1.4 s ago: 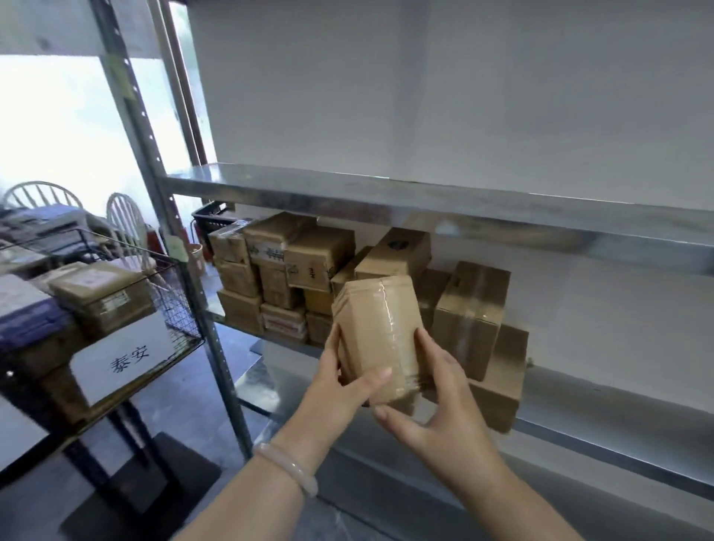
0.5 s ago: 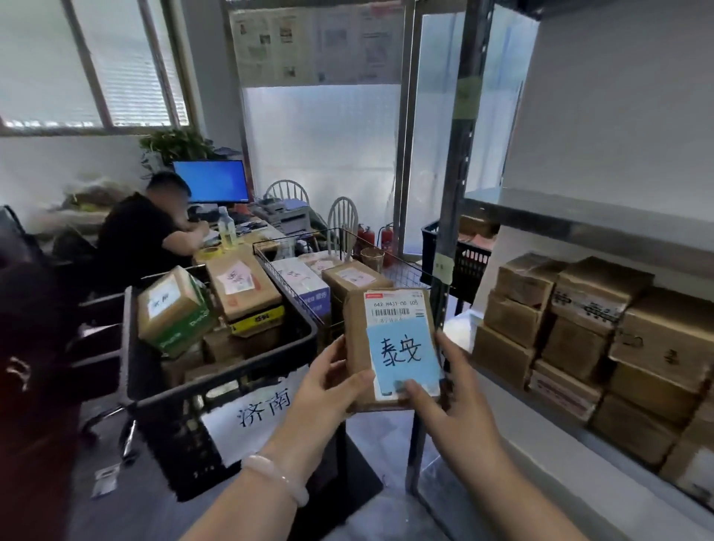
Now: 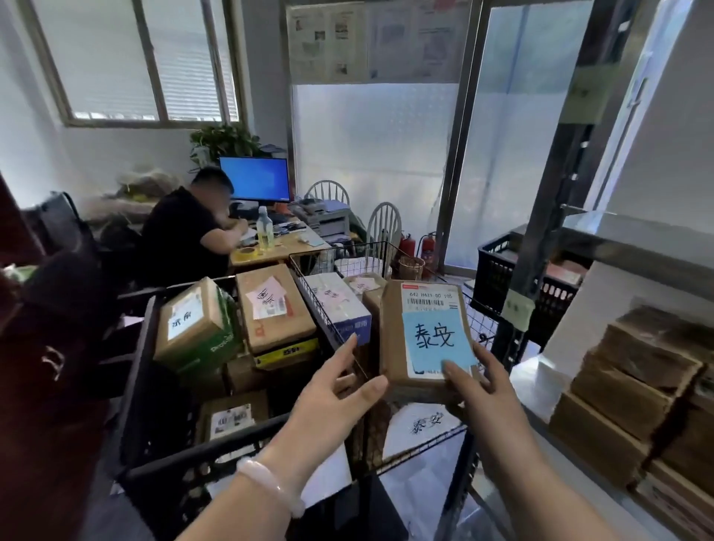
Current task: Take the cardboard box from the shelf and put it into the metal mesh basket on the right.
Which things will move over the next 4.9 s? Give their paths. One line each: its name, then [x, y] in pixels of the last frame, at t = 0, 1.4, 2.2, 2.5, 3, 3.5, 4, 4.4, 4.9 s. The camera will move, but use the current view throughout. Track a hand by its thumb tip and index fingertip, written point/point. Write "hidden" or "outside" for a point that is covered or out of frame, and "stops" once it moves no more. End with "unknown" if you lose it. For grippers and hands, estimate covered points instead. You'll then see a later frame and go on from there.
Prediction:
small cardboard box with blue 泰安 note: [430, 340] [377, 263] stops
left hand: [389, 376]/[357, 323] [376, 275]/[369, 249] [537, 393]/[533, 330] outside unknown
right hand: [443, 365]/[466, 339] [386, 261]/[397, 251] [534, 420]/[588, 363] outside unknown

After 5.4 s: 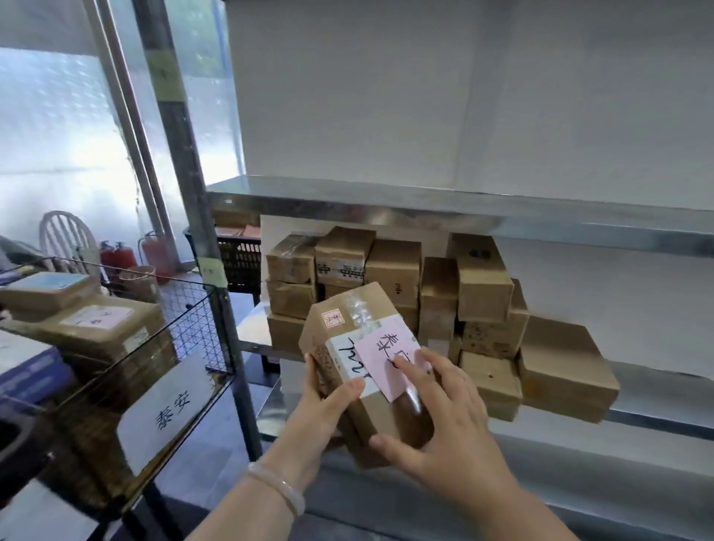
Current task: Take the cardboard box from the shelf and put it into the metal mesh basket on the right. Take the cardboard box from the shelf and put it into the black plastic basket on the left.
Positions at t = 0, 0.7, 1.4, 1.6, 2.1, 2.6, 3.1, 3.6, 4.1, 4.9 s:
POP MART cardboard box with pink 泰安 note: [368, 368] [139, 368] [58, 333] [73, 357] [65, 424] [88, 415] stops
wide cardboard box with pink 济南 note: [563, 368] [563, 368] [563, 368] [563, 368] [563, 368] [563, 368] [563, 368] [563, 368] [563, 368] [592, 352]
left hand: [370, 385]/[329, 340] [111, 386]/[47, 362] outside outside outside [54, 348]/[10, 318] [235, 367]/[212, 316] [466, 362]/[458, 305] [573, 370]/[553, 333] [581, 359]/[543, 326]
right hand: [372, 446]/[398, 357] [142, 419]/[162, 326] [44, 333]/[65, 299] [49, 354]/[68, 318] [38, 425]/[54, 400] [62, 357]/[57, 307] [251, 382]/[264, 313] [481, 369]/[509, 308] [589, 371]/[604, 343] [617, 379]/[618, 371]

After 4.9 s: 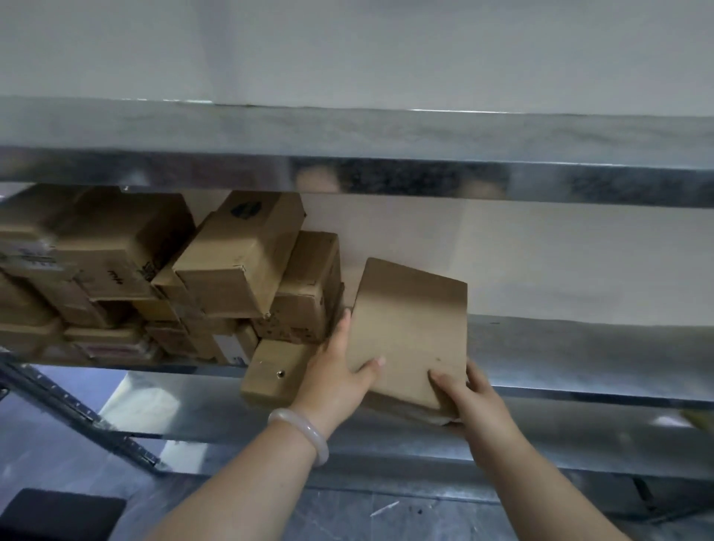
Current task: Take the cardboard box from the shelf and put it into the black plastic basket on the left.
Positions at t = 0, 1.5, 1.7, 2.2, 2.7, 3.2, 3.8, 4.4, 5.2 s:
wide cardboard box with pink 济南 note: [407, 337] outside outside outside outside hidden hidden outside outside

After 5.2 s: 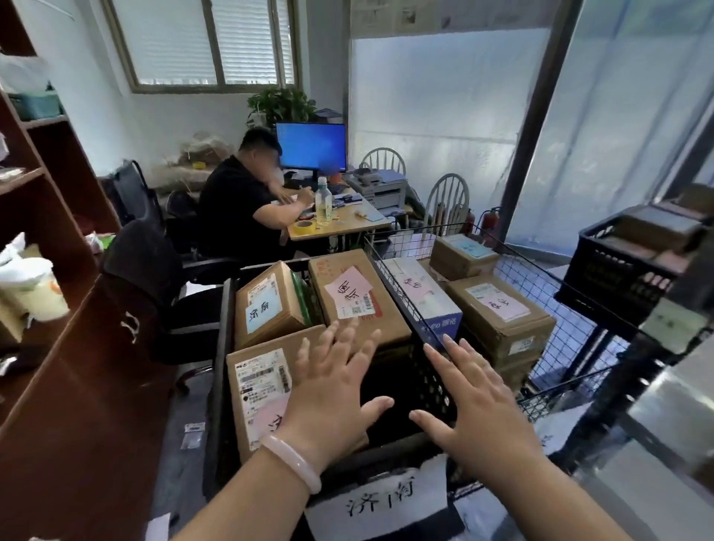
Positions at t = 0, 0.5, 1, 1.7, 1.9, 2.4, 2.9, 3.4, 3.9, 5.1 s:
long cardboard box with oval logo and pink note: hidden hidden hidden hidden hidden hidden outside [537, 416] [326, 341] [255, 405]
left hand: [393, 390]/[375, 321] outside unknown
right hand: [410, 409]/[429, 337] outside unknown

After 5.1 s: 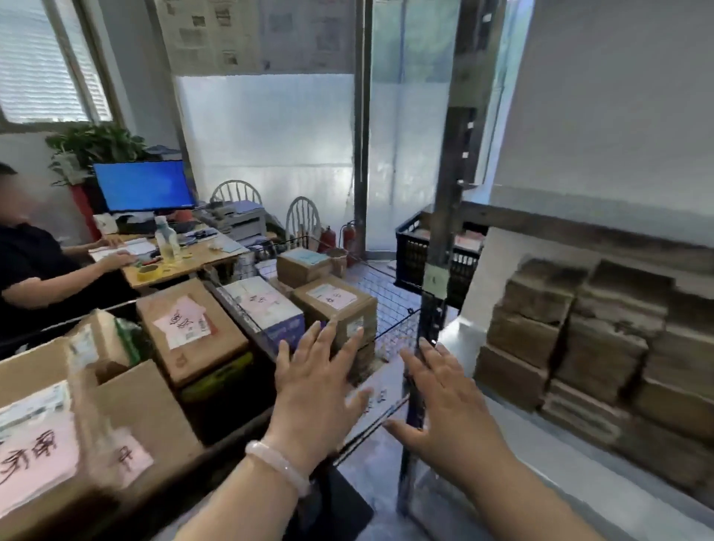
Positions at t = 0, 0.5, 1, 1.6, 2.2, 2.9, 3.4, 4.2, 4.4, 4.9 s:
cartoon-printed cardboard box with blue 济南 note: outside outside outside outside outside [543, 405] [369, 468] [217, 341] [208, 350] [222, 360]
left hand: [372, 380]/[357, 320] outside outside outside outside [505, 404]/[490, 364] [330, 412]/[355, 390] [128, 352]/[136, 334] [158, 360]/[132, 343] [160, 352]/[140, 337]
right hand: [382, 415]/[405, 337] outside outside outside outside [592, 472]/[632, 382] [415, 527]/[353, 388] [212, 357]/[242, 290] [204, 361]/[220, 300] [249, 374]/[202, 323]

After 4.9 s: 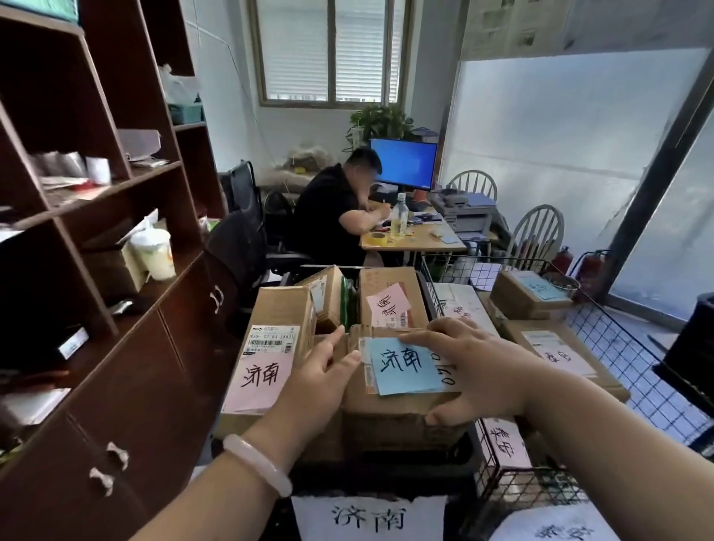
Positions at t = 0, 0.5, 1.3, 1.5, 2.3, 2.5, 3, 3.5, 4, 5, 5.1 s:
cartoon-printed cardboard box with blue 济南 note: [404, 385] [416, 391] [420, 401] stops
long taped cardboard box with blue 济南 note: hidden hidden hidden hidden hidden hidden hidden hidden hidden [433, 217] [419, 232]
left hand: [355, 346]/[345, 319] [387, 376]/[371, 328] outside unknown
right hand: [424, 419]/[399, 333] [447, 445]/[425, 346] outside unknown

